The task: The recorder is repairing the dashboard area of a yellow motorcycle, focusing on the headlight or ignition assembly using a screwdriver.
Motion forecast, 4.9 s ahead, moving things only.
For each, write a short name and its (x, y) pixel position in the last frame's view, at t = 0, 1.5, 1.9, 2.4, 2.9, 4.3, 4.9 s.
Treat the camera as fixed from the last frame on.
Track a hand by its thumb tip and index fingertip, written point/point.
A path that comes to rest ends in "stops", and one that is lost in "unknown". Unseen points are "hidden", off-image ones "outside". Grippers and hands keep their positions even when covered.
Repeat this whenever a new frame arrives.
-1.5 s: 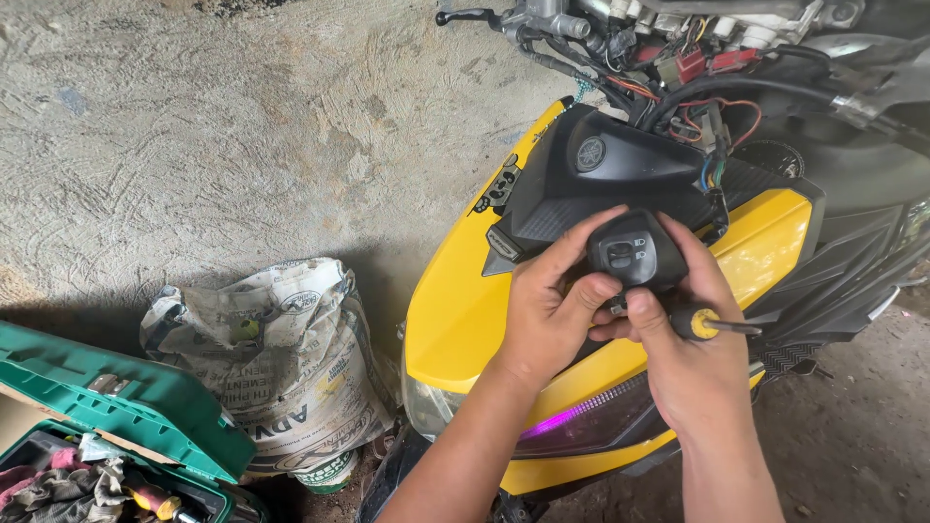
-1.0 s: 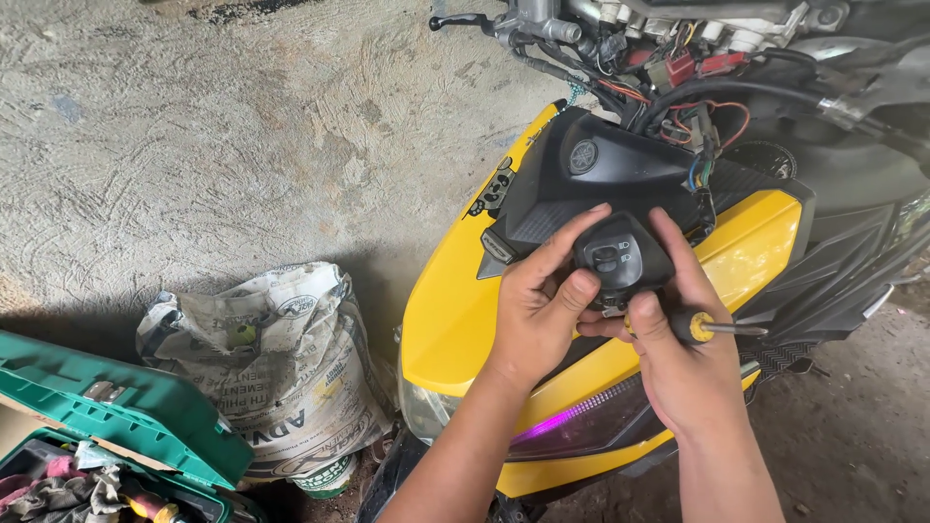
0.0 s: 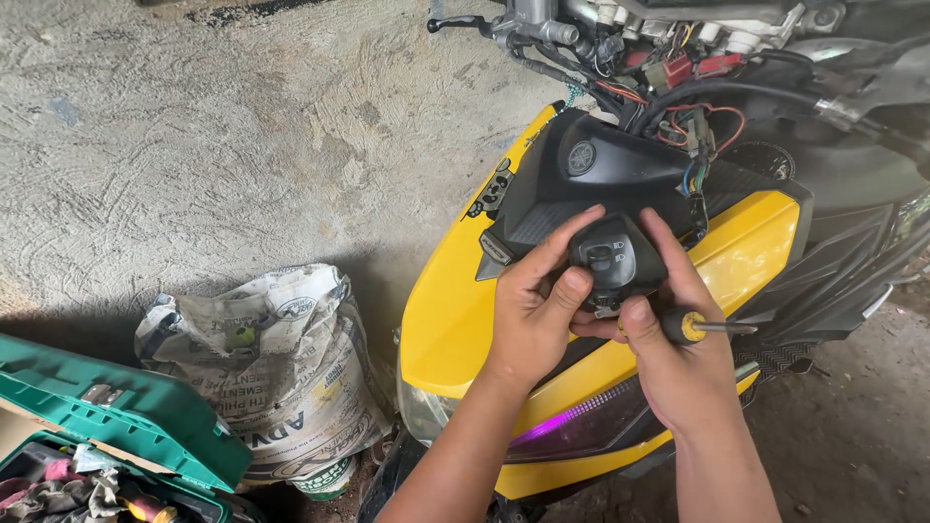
yellow and black screwdriver: (689, 327) (689, 328) (675, 320) (676, 325) (661, 329) (686, 325) (667, 317)
right hand: (636, 297)/(642, 219) (633, 304)/(641, 225) (603, 297)/(630, 226) (635, 306)/(642, 218) (583, 317)/(641, 220) (632, 293)/(624, 225) (597, 294)/(622, 229)

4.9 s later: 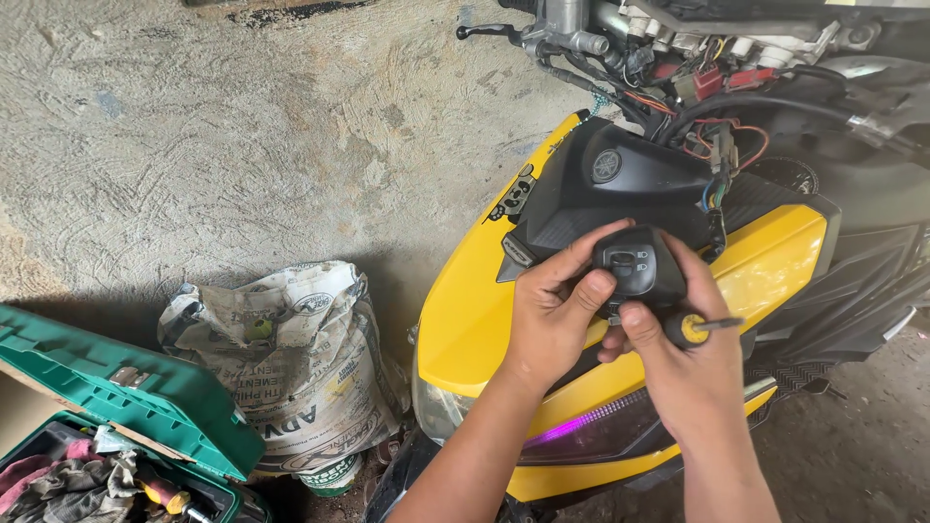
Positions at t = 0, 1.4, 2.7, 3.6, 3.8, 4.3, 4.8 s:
right hand: (622, 302)/(647, 241) (615, 302)/(647, 245) (643, 296)/(645, 241) (635, 309)/(647, 236) (610, 314)/(655, 234) stops

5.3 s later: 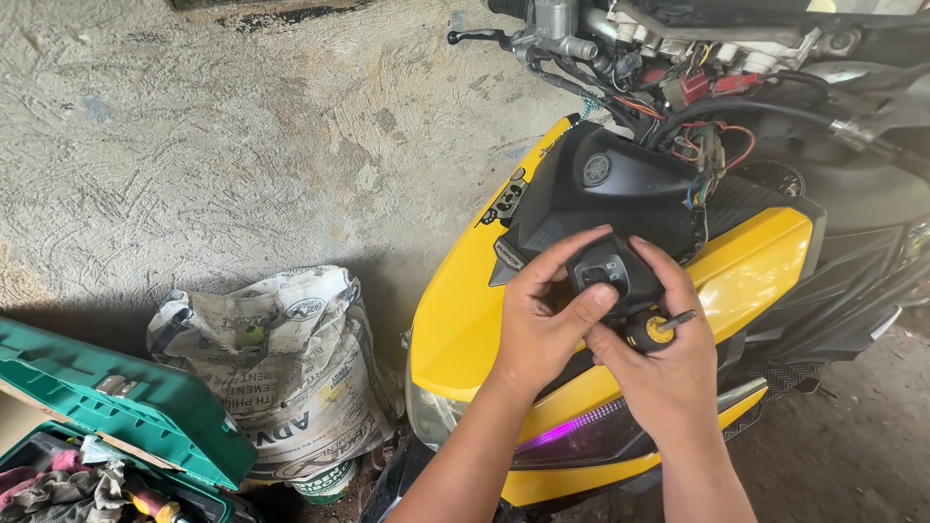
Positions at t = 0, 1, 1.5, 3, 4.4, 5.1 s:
left hand: (614, 293)/(605, 234) (579, 271)/(611, 230) (577, 261)/(615, 243) (587, 272)/(616, 270) (583, 285)/(604, 268) (584, 289)/(603, 271)

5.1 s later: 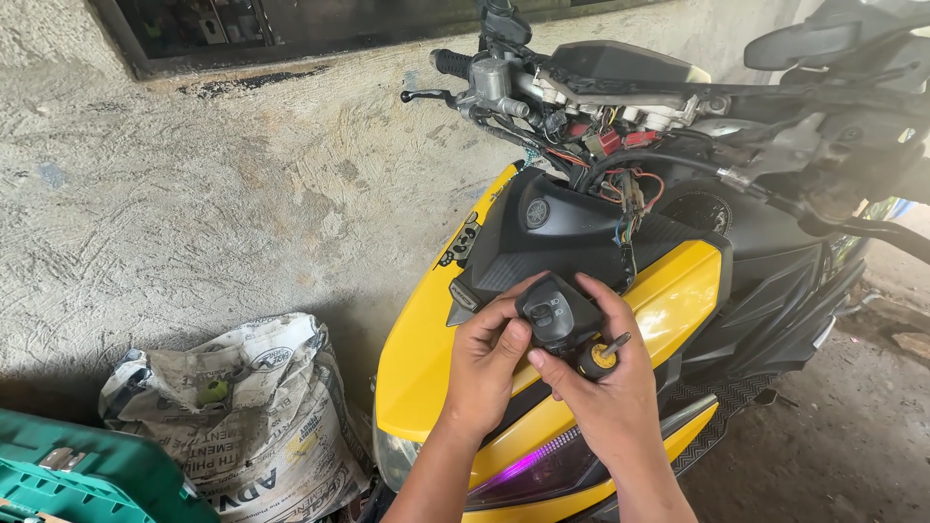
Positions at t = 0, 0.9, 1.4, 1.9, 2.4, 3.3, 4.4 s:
black handlebar switch housing: (558, 312) (553, 313) (550, 315) (555, 308) (558, 307) (551, 308) (591, 289)
yellow and black screwdriver: (602, 354) (600, 358) (599, 357) (607, 356) (608, 354) (603, 355) (764, 378)
left hand: (524, 324)/(544, 305) (519, 319)/(532, 301) (511, 318)/(529, 300) (511, 311)/(527, 294) (529, 312)/(519, 245) (543, 326)/(541, 282) (585, 273)/(587, 263)
right hand: (531, 355)/(576, 281) (533, 356)/(569, 296) (533, 357)/(567, 292) (540, 352)/(572, 287) (541, 346)/(572, 286) (537, 350)/(571, 283) (764, 334)/(762, 313)

